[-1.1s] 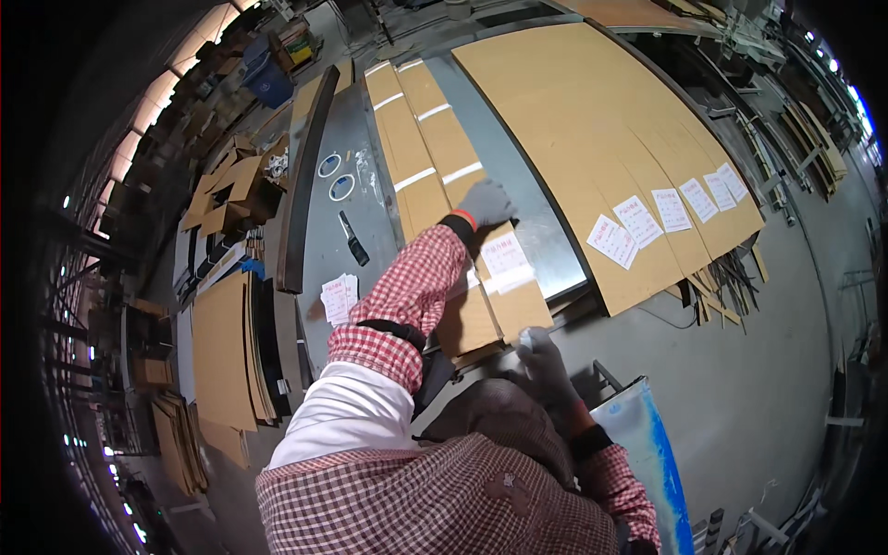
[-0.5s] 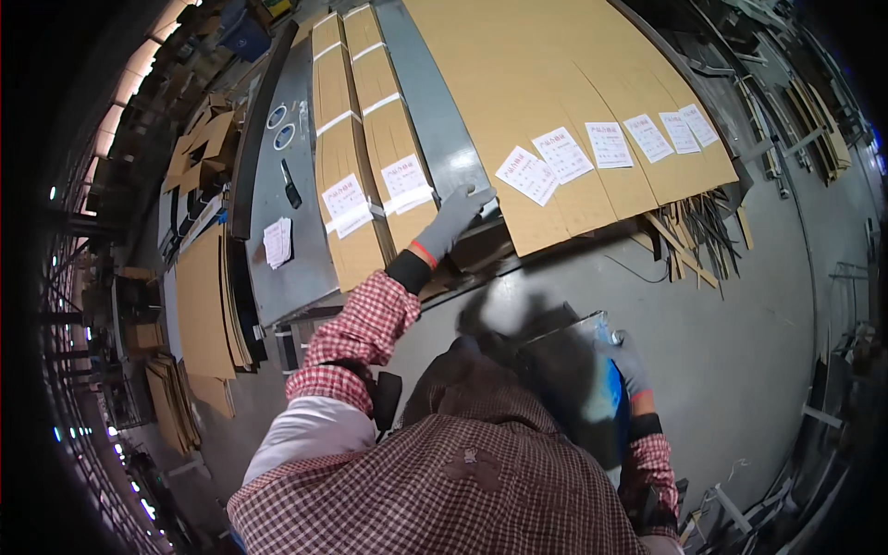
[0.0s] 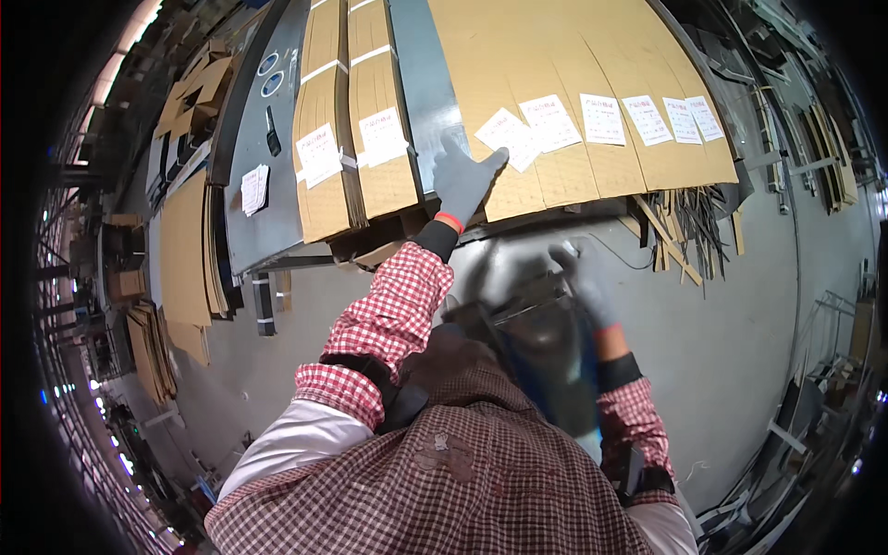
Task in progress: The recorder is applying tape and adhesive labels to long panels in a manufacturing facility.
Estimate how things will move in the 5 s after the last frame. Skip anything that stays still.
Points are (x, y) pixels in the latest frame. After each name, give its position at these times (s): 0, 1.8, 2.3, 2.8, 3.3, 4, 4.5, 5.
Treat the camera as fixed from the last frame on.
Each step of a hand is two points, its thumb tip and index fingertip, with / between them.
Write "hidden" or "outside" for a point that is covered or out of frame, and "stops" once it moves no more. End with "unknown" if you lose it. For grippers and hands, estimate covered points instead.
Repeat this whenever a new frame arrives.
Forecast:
labelled bundle of long tan panels: (481, 76) (488, 165) (479, 172) (479, 172) (479, 172) (479, 172) (498, 204) (513, 223)
nearly empty white tape roll: (569, 251) (557, 314) (568, 306) (578, 299) (586, 293) (587, 288) (590, 337) (596, 293)
left hand: (507, 158)/(445, 143) (511, 322)/(503, 260) (532, 311)/(538, 304) (530, 291)/(542, 288) (564, 299)/(567, 291) (566, 313)/(571, 283) (526, 330)/(516, 292) (501, 314)/(495, 287)
right hand: (555, 251)/(560, 249) (569, 336)/(557, 304) (554, 284)/(555, 280) (532, 300)/(576, 257) (523, 316)/(548, 280) (593, 279)/(594, 280) (587, 339)/(588, 335) (593, 292)/(588, 285)

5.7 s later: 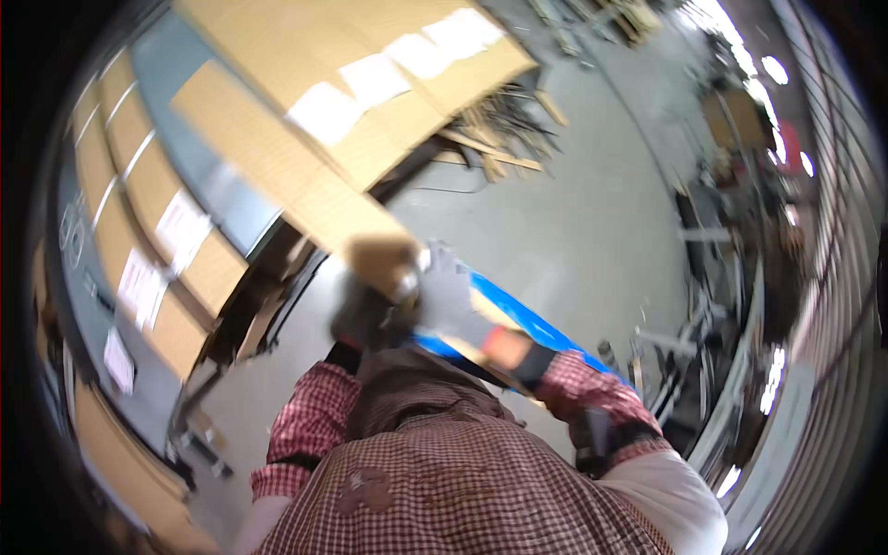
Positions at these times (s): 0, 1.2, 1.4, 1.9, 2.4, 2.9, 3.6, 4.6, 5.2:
nearly empty white tape roll: (404, 289) (420, 322) (452, 372) (291, 393) hidden hidden hidden hidden hidden
white tape roll with blue core: (76, 250) (76, 250) (76, 250) (76, 250) (76, 250) (76, 250) hidden (256, 501) (421, 360)
left hand: (398, 302)/(402, 281) (416, 321)/(425, 324) (452, 353)/(462, 341) (286, 396)/(289, 395) (237, 328)/(243, 327) (232, 335)/(237, 333) (278, 501)/(283, 497) (251, 544)/(248, 533) (380, 387)/(384, 381)
right hand: (415, 287)/(418, 250) (426, 284)/(426, 245) (422, 290)/(429, 248) (409, 309)/(419, 243) (265, 319)/(240, 277) (104, 289)/(94, 272) (115, 412)/(112, 409) (274, 488)/(254, 496) (441, 359)/(416, 338)

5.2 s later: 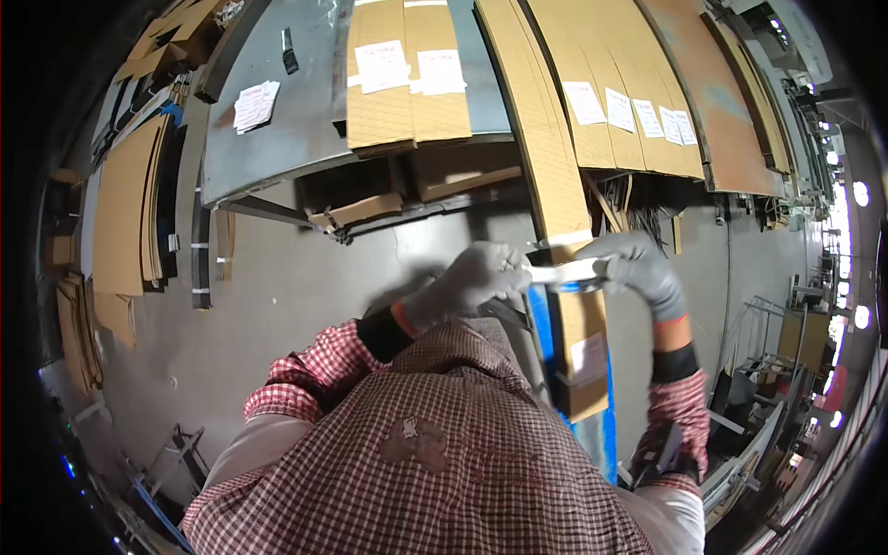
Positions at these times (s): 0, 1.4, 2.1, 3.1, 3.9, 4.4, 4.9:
labelled bundle of long tan panels: (551, 173) (551, 173) (551, 173) (551, 173) (551, 173) (563, 228) (581, 348)
white tape roll with blue core: (586, 269) (597, 249) (596, 228) (588, 238) (596, 240) (604, 238) (600, 226)
left hand: (526, 277)/(524, 279) (579, 255)/(581, 248) (565, 204)/(555, 193) (523, 243)/(522, 232) (581, 240)/(573, 234) (572, 224)/(565, 201) (541, 259)/(515, 220)
right hand: (599, 277)/(581, 259) (619, 253)/(629, 232) (599, 228)/(601, 232) (582, 239)/(578, 229) (600, 241)/(600, 221) (605, 237)/(600, 237) (590, 247)/(585, 245)

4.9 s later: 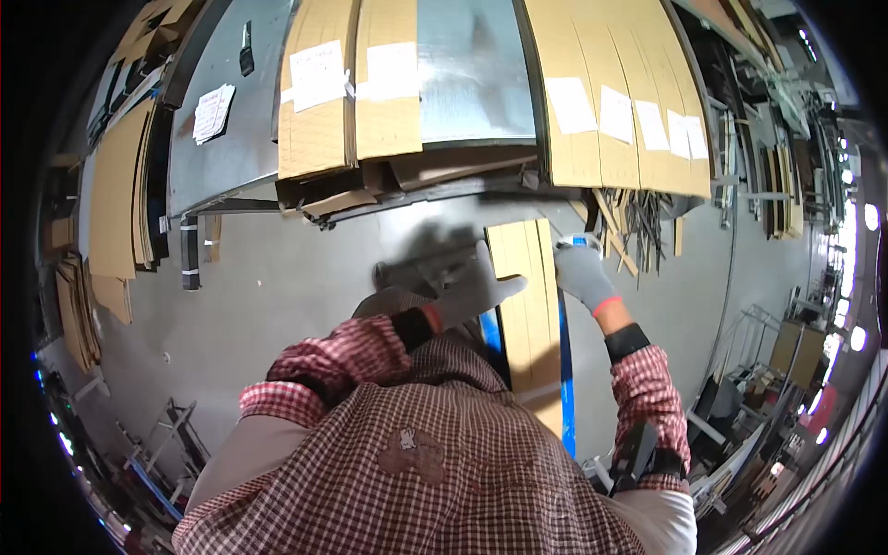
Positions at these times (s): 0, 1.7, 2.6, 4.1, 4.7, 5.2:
labelled bundle of long tan panels: (536, 382) (541, 379) (457, 3) (415, 22) stops
white tape roll with blue core: (577, 246) (568, 246) (545, 331) (590, 233) (596, 276) (605, 219)
left hand: (504, 282)/(480, 236) (553, 280)/(545, 259) outside (480, 163)/(475, 134) (400, 103)/(355, 63) (420, 111)/(390, 75)
right hand: (564, 268)/(560, 264) (561, 259)/(559, 248) (522, 348)/(533, 306) (575, 238)/(577, 230) (587, 276)/(586, 278) (599, 210)/(593, 216)

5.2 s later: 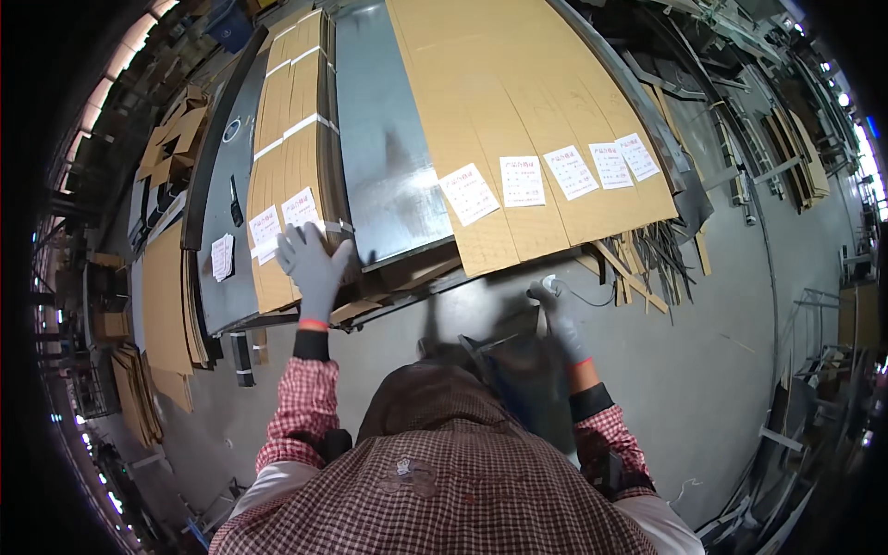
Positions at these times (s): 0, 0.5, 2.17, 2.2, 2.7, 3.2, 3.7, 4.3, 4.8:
labelled bundle of long tan panels: (444, 118) (452, 133) (427, 214) (427, 214) (427, 214) (427, 214) (434, 204) (465, 261) (479, 235)
white tape roll with blue core: (551, 287) (505, 280) hidden hidden (450, 326) (539, 307) (578, 285) (534, 309) (495, 325)
left hand: (350, 243)/(319, 221) (476, 235)/(488, 237) (492, 331)/(496, 315) (493, 333)/(499, 317) (467, 333)/(479, 318) (539, 320)/(539, 296) (498, 271)/(484, 257) (494, 322)/(484, 278) (487, 343)/(489, 330)
right hand: (539, 280)/(539, 287) (526, 243)/(511, 253) (548, 318)/(538, 309) (542, 320)/(532, 310) (497, 342)/(534, 297) (535, 325)/(539, 307) (577, 290)/(579, 287) (534, 333)/(515, 320) (529, 324)/(524, 316)

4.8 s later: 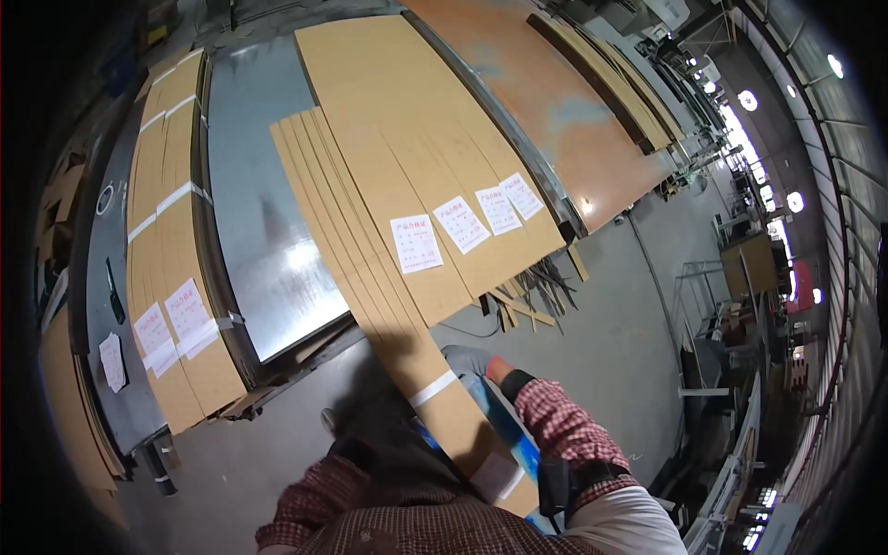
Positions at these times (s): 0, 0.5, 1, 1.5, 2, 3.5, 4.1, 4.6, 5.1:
labelled bundle of long tan panels: (388, 312) (388, 312) (388, 312) (376, 324) (427, 406) (435, 389) (436, 381) (498, 464) (502, 466)
white tape roll with blue core: (412, 391) (383, 407) (456, 360) (460, 369) (464, 380) hidden hidden hidden (465, 342)
left hand: (404, 407)/(400, 393) (384, 402)/(397, 397) (456, 386)/(446, 362) (403, 353)/(374, 332) (420, 395)/(400, 361) (457, 383)/(450, 357) (418, 352)/(389, 338) (431, 393)/(378, 362) (405, 397)/(403, 381)
right hand: (438, 377)/(430, 370) (416, 413)/(439, 358) (456, 385)/(455, 369) (460, 347)/(463, 343) (466, 399)/(452, 392) (453, 384)/(460, 374) (459, 332)/(454, 324) (471, 349)/(466, 341) (463, 346)/(461, 341)

